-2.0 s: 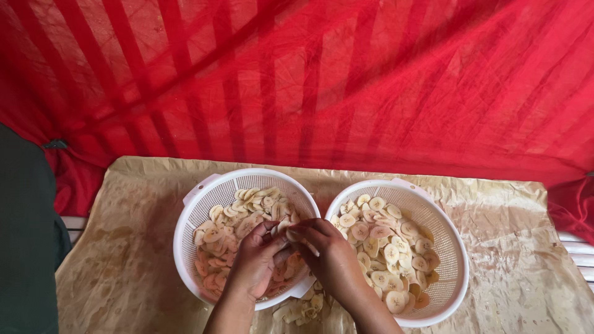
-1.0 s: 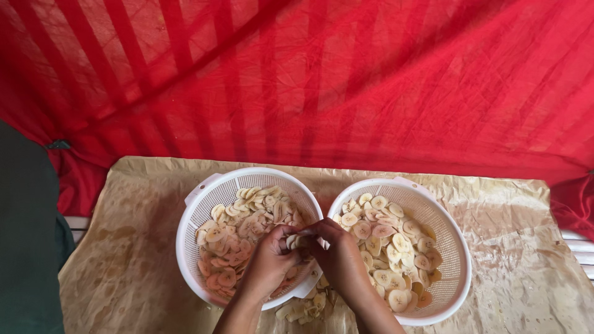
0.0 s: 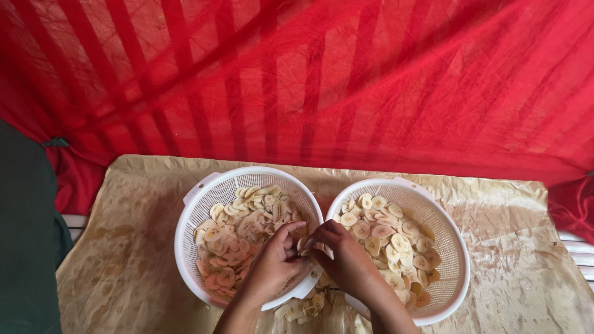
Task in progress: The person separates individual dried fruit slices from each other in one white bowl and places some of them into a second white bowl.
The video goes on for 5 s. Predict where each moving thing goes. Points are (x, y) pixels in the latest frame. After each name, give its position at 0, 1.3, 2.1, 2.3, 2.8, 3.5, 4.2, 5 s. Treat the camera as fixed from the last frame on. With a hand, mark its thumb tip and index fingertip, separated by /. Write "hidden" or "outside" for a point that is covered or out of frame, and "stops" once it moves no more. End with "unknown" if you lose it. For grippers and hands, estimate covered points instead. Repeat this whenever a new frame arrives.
bunch of banana slices: (303, 244) (299, 237) (304, 244) (304, 246) (310, 247) (300, 238) (316, 240) hidden
left hand: (307, 259)/(304, 224) (298, 240)/(296, 235) (306, 251)/(306, 245) (305, 252)/(306, 244) (307, 261)/(312, 233) (298, 244)/(300, 239) (316, 247)/(310, 233) (242, 210)/(239, 200)
right hand: (313, 257)/(310, 248) (360, 209)/(357, 203) (316, 249)/(315, 244) (316, 250)/(315, 242) (318, 251)/(317, 245) (330, 237)/(326, 236) (323, 243)/(322, 241) (402, 216)/(398, 210)

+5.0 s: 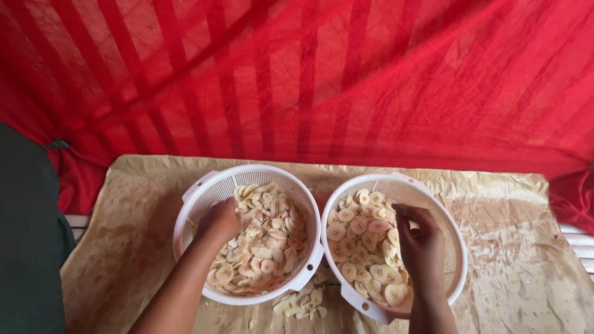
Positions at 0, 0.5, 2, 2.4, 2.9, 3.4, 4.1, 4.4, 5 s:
handful of banana slices: hidden (256, 212) (283, 214) (287, 215) (291, 211) (286, 208) (295, 211) (301, 215) (306, 222)
left hand: (241, 208)/(238, 197) (250, 219)/(245, 214) (283, 219)/(284, 198) (285, 215)/(284, 198) (296, 228)/(292, 195) (295, 224)/(290, 193) (298, 224)/(289, 190) (305, 229)/(297, 192) (311, 238)/(310, 204)
right hand: (399, 211)/(396, 206) (379, 218)/(375, 210) (307, 216)/(304, 208) (311, 216)/(305, 206) (315, 213)/(317, 199) (308, 215)/(305, 205) (390, 196)/(378, 199) (337, 214)/(336, 203) (334, 222)/(332, 214)

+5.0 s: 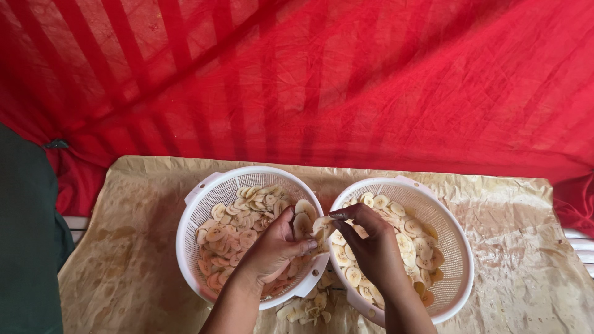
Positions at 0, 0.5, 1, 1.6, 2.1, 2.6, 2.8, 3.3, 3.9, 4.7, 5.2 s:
handful of banana slices: (309, 225) (306, 224) (295, 211) (306, 209) (305, 211) (298, 214) (301, 218) (305, 230) (306, 223) (317, 230) (315, 239)
left hand: (314, 242)/(313, 208) (312, 241)/(311, 209) (293, 214)/(298, 198) (303, 223)/(307, 198) (306, 222)/(309, 200) (293, 215)/(299, 196) (288, 212)/(301, 197) (295, 222)/(303, 210) (306, 226)/(306, 204) (314, 231)/(321, 208) (308, 227)/(319, 216)
right hand: (338, 226)/(336, 218) (385, 201)/(384, 190) (366, 220)/(364, 206) (304, 223)/(313, 212) (316, 222)/(313, 217) (362, 210)/(357, 202) (373, 202)/(376, 194) (309, 236)/(310, 220) (355, 214)/(355, 204) (368, 214)/(366, 208) (329, 232)/(330, 217)

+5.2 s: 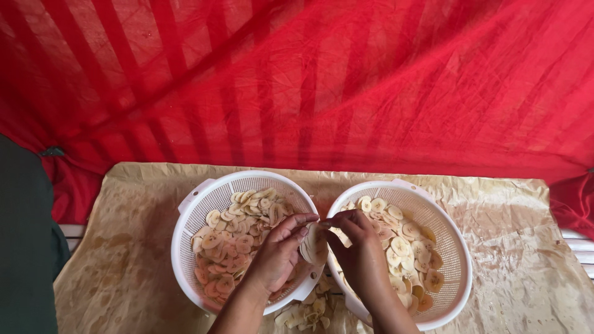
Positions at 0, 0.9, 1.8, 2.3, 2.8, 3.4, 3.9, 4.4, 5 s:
handful of banana slices: (312, 242) (314, 246) (315, 240) (308, 221) (299, 222) (311, 228) (311, 228) (290, 229) (304, 238)
left hand: (304, 230)/(315, 219) (312, 234)/(315, 217) (308, 241)/(315, 216) (301, 223)/(299, 203) (294, 221)/(297, 202) (305, 241)/(304, 217) (303, 235)/(302, 212) (280, 228)/(284, 216) (303, 246)/(297, 220)
right hand: (326, 234)/(326, 220) (321, 235)/(327, 219) (352, 226)/(348, 225) (319, 227)/(322, 221) (329, 229)/(332, 213) (311, 232)/(316, 220) (314, 235)/(316, 216) (355, 226)/(354, 216) (353, 225)/(356, 217)

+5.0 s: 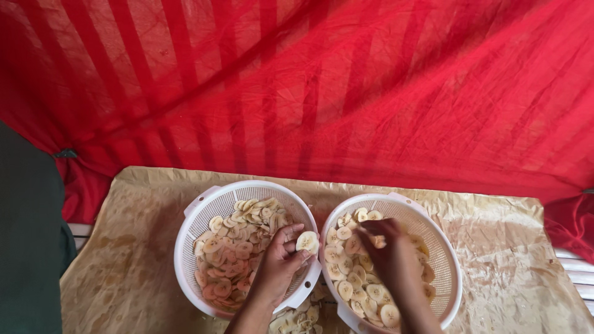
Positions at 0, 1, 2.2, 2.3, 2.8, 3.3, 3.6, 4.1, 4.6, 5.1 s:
left hand: (306, 251)/(301, 226) (316, 250)/(315, 238) (303, 242)/(308, 238) (303, 242)/(306, 238) (304, 244)/(306, 234) (311, 247)/(310, 229) (314, 249)/(309, 224) (309, 247)/(306, 224) (304, 244)/(302, 224) (324, 259)/(342, 236)
right hand: (356, 233)/(359, 225) (340, 244)/(341, 231) (356, 248)/(348, 243) (365, 245)/(364, 238) (317, 251)/(315, 241) (323, 250)/(320, 243) (322, 244)/(321, 241) (316, 252)/(321, 244) (334, 238)/(329, 240) (360, 259)/(359, 250)

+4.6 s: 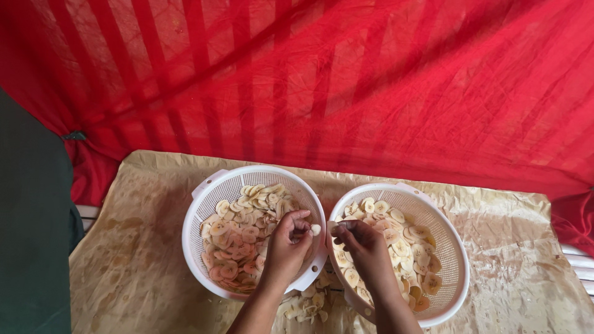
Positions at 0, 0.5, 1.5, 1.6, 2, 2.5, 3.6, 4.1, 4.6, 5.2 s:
clump of banana slices: hidden hidden hidden (269, 196) (251, 196) (296, 234) (292, 234) (297, 240) stops
left hand: (311, 234)/(308, 214) (331, 249)/(350, 226) (258, 212)/(273, 192) (258, 211)/(270, 198) (252, 201)/(252, 199) (289, 240)/(298, 231) (285, 236)/(295, 234) (282, 238)/(292, 238) (283, 236)/(295, 237) (287, 239)/(297, 238)
right hand: (340, 229)/(335, 231) (366, 250)/(365, 242) (362, 256)/(362, 250) (363, 256)/(362, 249) (361, 256)/(359, 249) (319, 224)/(319, 210) (308, 245)/(304, 238) (310, 266)/(309, 253) (314, 238)/(310, 233) (303, 255)/(303, 241)

